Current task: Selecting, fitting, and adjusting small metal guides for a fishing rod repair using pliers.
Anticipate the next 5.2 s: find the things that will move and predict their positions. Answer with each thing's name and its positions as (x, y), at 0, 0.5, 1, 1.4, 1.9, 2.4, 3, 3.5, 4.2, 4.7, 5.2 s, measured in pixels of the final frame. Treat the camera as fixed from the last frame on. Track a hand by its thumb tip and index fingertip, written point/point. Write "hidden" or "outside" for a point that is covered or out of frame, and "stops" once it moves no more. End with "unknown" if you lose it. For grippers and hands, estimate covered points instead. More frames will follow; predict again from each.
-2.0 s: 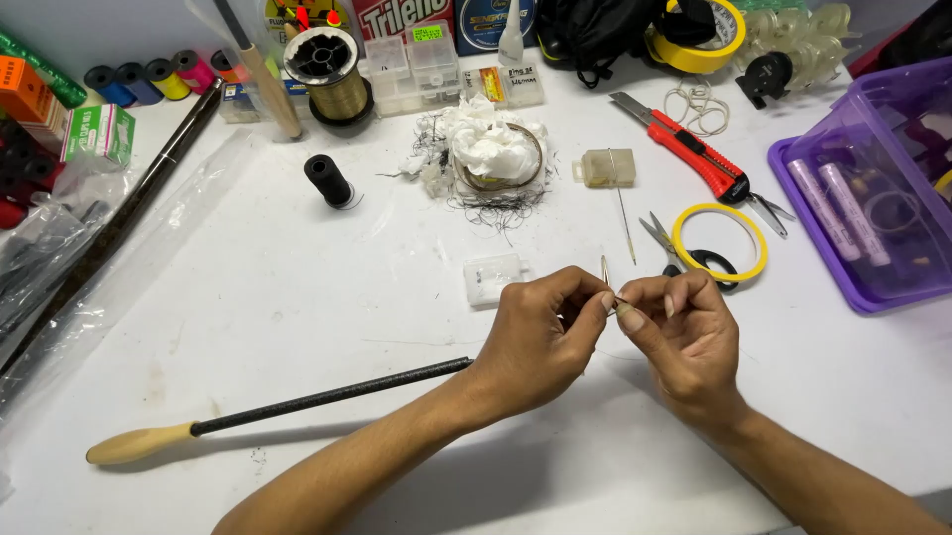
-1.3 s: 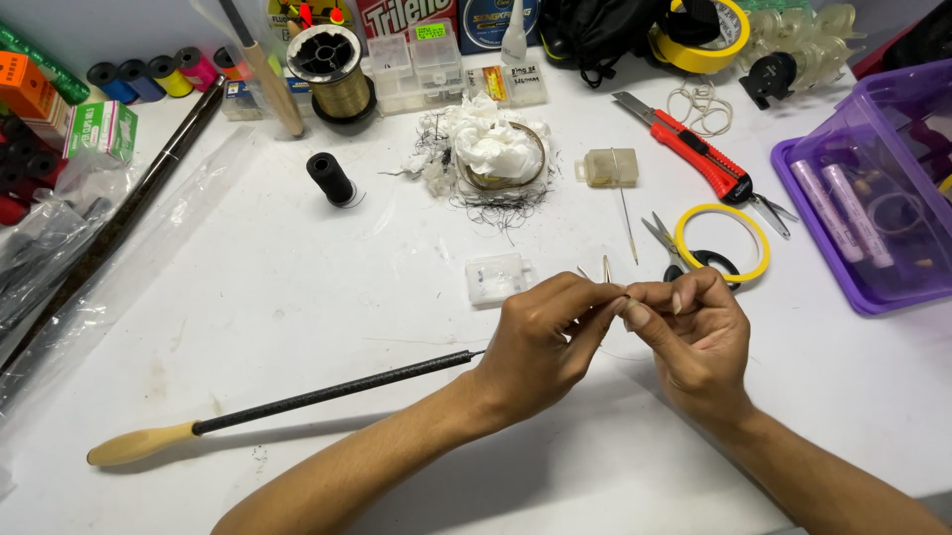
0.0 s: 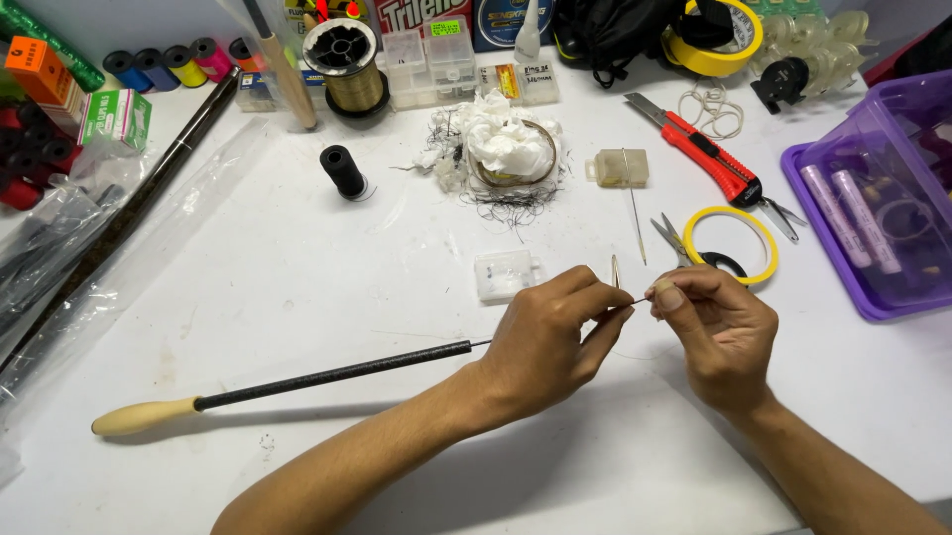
short black fishing rod with wooden handle: (283, 386) (282, 381) (282, 390) (292, 387) (298, 382) (303, 300) (203, 242) (384, 224) (287, 356) (229, 325) (241, 342)
left hand: (616, 312)/(628, 304) (611, 307)/(622, 305) (612, 317)/(615, 274) (343, 411)/(338, 339) (236, 410)/(243, 391) (260, 396)/(276, 395) (321, 298)/(353, 304) (490, 300)/(504, 311) (272, 428)/(268, 407) (225, 397)/(215, 372) (250, 375)/(213, 336)
right hand: (667, 291)/(660, 291) (673, 285)/(665, 287) (659, 294)/(651, 298) (672, 295)/(670, 297) (664, 298)/(648, 282) (623, 327)/(620, 264) (576, 364)/(560, 342) (569, 392)/(571, 403) (586, 367)/(574, 354) (634, 312)/(628, 319) (729, 229)/(731, 235)

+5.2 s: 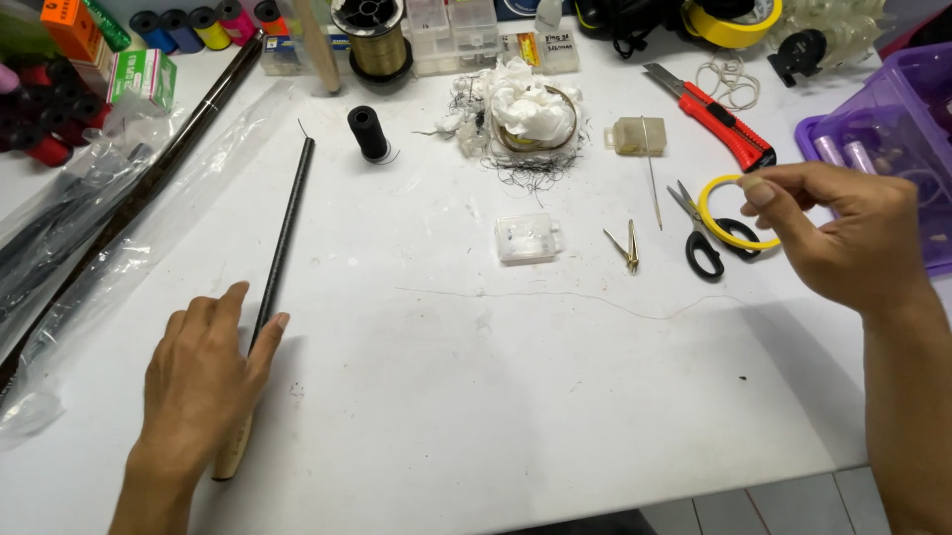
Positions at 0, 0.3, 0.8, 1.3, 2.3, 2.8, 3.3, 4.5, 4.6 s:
small clear box with yellow-orange label: (521, 51) (521, 51) (521, 51) (521, 51) (521, 51) (521, 51) (520, 48) (556, 233) (549, 289)
left hand: (279, 325)/(242, 288) (381, 318)/(358, 266) (422, 328)/(396, 268) (421, 327)/(381, 260) (396, 317)/(357, 268) (408, 344)/(378, 280) (413, 349)/(386, 285) (435, 340)/(414, 284) (458, 350)/(444, 283)
right hand: (749, 186)/(750, 193) (690, 208)/(699, 186) (675, 202)/(699, 161) (681, 200)/(701, 161) (671, 178)/(693, 158) (569, 46)/(574, 19) (548, 64)/(503, 23) (568, 270)/(546, 200) (559, 323)/(536, 260)

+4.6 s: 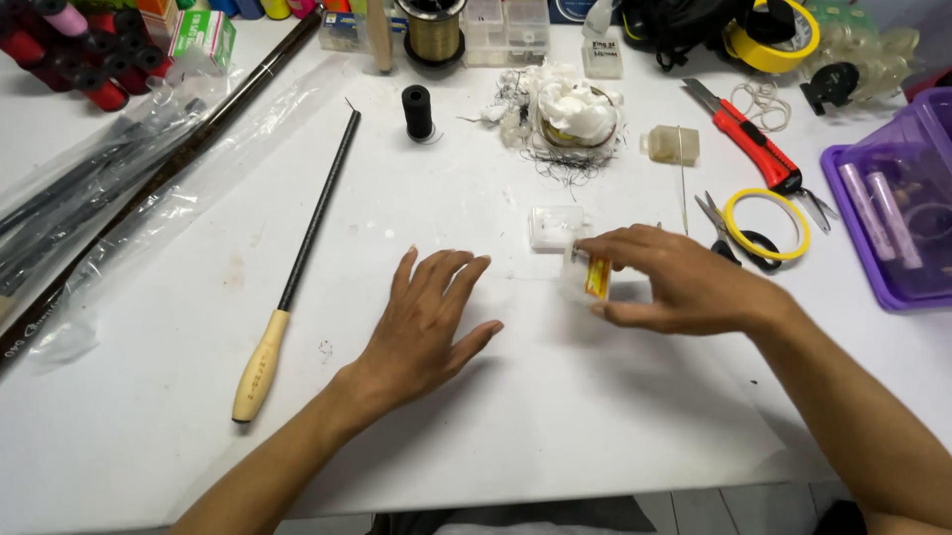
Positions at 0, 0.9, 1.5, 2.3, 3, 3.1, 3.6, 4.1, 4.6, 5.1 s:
small clear box with yellow-orange label: (586, 275) (551, 314) (564, 320) (560, 307) (561, 309) (560, 310) stops
tiny metal rod guide: hidden hidden hidden hidden hidden hidden hidden (574, 284) (633, 245) hidden
left hand: (492, 325)/(486, 259) (544, 344)/(550, 276) (552, 351)/(554, 271) (553, 340)/(542, 256) (558, 343)/(549, 259) (558, 343)/(548, 258) (556, 344)/(547, 258) (555, 345)/(548, 259) (541, 339)/(527, 252) (542, 345)/(536, 269)
right hand: (596, 307)/(576, 247) (567, 341)/(545, 303) (598, 283)/(573, 263) (576, 299)/(571, 288) (566, 311)/(570, 304) (567, 306)/(571, 300) (570, 298)/(571, 297) (578, 287)/(576, 287) (645, 246)/(642, 247) (691, 193)/(695, 196)

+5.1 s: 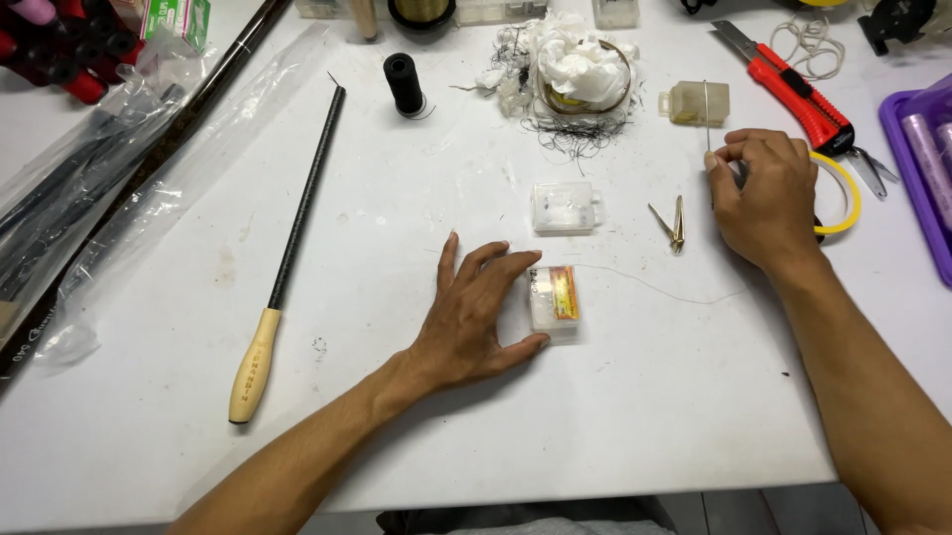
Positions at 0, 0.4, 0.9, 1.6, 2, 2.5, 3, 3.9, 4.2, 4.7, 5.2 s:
long thin metal needle tool: (708, 140) (710, 141) (589, 280) (573, 294) (569, 287) (566, 271) (579, 301) (572, 295) (566, 308) (563, 312) hidden
tiny metal rod guide: hidden hidden hidden hidden hidden hidden hidden (612, 261) (598, 273) (579, 286) hidden
left hand: (542, 338)/(532, 258) (558, 364)/(533, 258) (512, 293)/(494, 259) (512, 299)/(511, 279) (502, 287)/(505, 280) (486, 275)/(483, 279) (550, 333)/(526, 299) (568, 305)/(580, 263) (564, 302)/(584, 277) (555, 317)/(570, 295) (561, 318)/(584, 295)
right hand: (714, 161)/(719, 164) (712, 155)/(717, 161) (614, 297)/(611, 291) (601, 305)/(592, 308) (605, 295)/(599, 296) (639, 258)/(637, 254) (624, 274)/(621, 273) (638, 274)/(628, 273) (612, 284)/(607, 279) (600, 295)/(592, 294) (592, 302)/(587, 300)

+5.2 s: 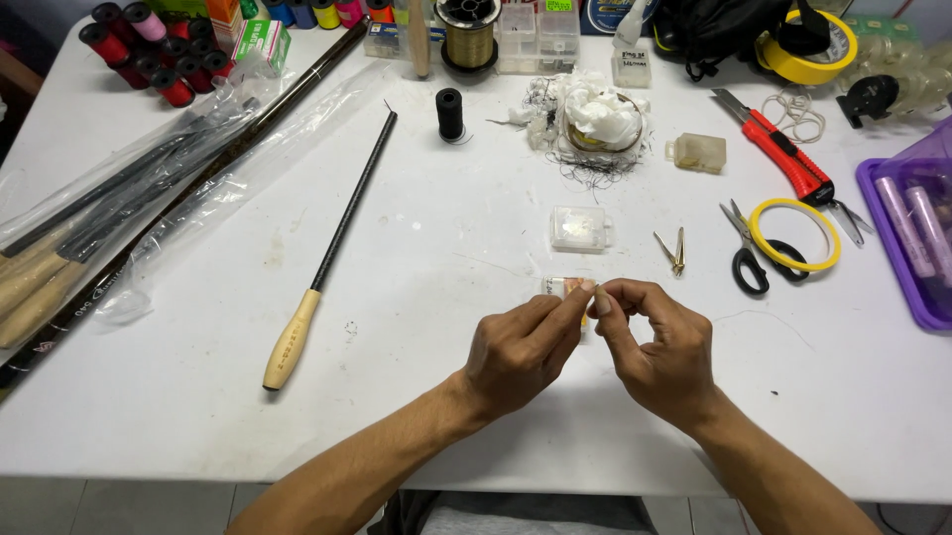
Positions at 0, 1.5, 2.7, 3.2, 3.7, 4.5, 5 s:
long thin metal needle tool: hidden hidden hidden (565, 304) (559, 299) (551, 293) (497, 290)
tiny metal rod guide: hidden hidden hidden (581, 288) hidden hidden (515, 272)
left hand: (575, 309)/(598, 286) (582, 326)/(609, 306) (583, 328)/(600, 312) (563, 311)/(575, 289) (544, 304)/(559, 274) (545, 301)/(560, 272) (496, 299)/(510, 274)
right hand: (603, 297)/(599, 296) (608, 319)/(591, 293) (609, 319)/(598, 321) (662, 275)/(653, 277) (631, 272)/(627, 271) (588, 306)/(582, 305) (610, 299)/(602, 300)

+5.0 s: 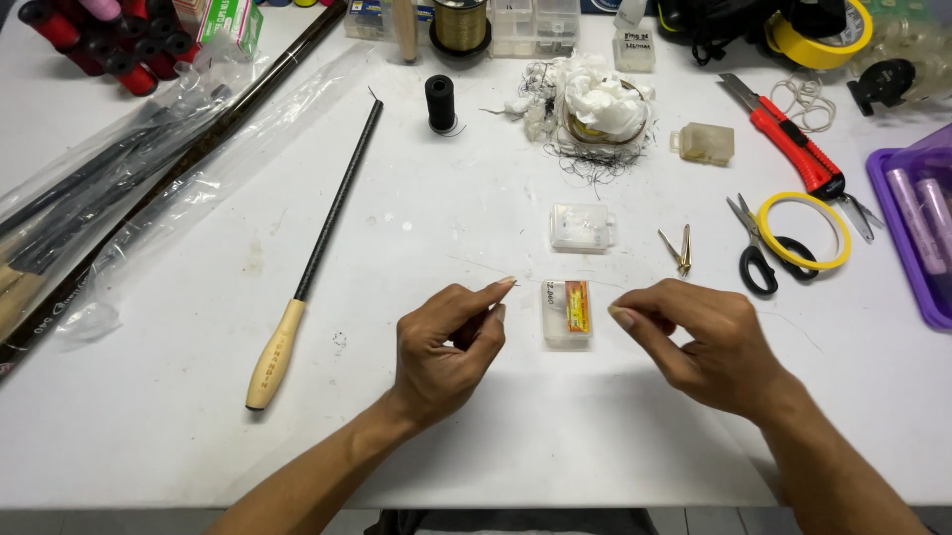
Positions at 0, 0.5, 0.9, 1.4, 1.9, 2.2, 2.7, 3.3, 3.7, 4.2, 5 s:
long thin metal needle tool: (497, 302) (505, 294) (496, 283) (494, 281) (501, 286) (501, 284) (514, 297) hidden hidden hidden hidden
tiny metal rod guide: (516, 282) (521, 278) (507, 271) (504, 271) (513, 274) (514, 271) (533, 280) (558, 302) (577, 318) (578, 327) (579, 326)
black-handled pliers: hidden hidden hidden hidden hidden (931, 259) (661, 320) (655, 330) (646, 340) (640, 349) (639, 349)
left hand: (496, 311)/(511, 285) (505, 305)/(517, 275) (496, 292)/(498, 268) (493, 291)/(497, 267) (500, 294)/(503, 267) (501, 297)/(507, 268) (514, 307)/(524, 277) (541, 322)/(554, 297) (546, 334)/(561, 315) (550, 337)/(570, 319) (551, 336)/(571, 317)
right hand: (619, 310)/(610, 311) outside outside outside unknown

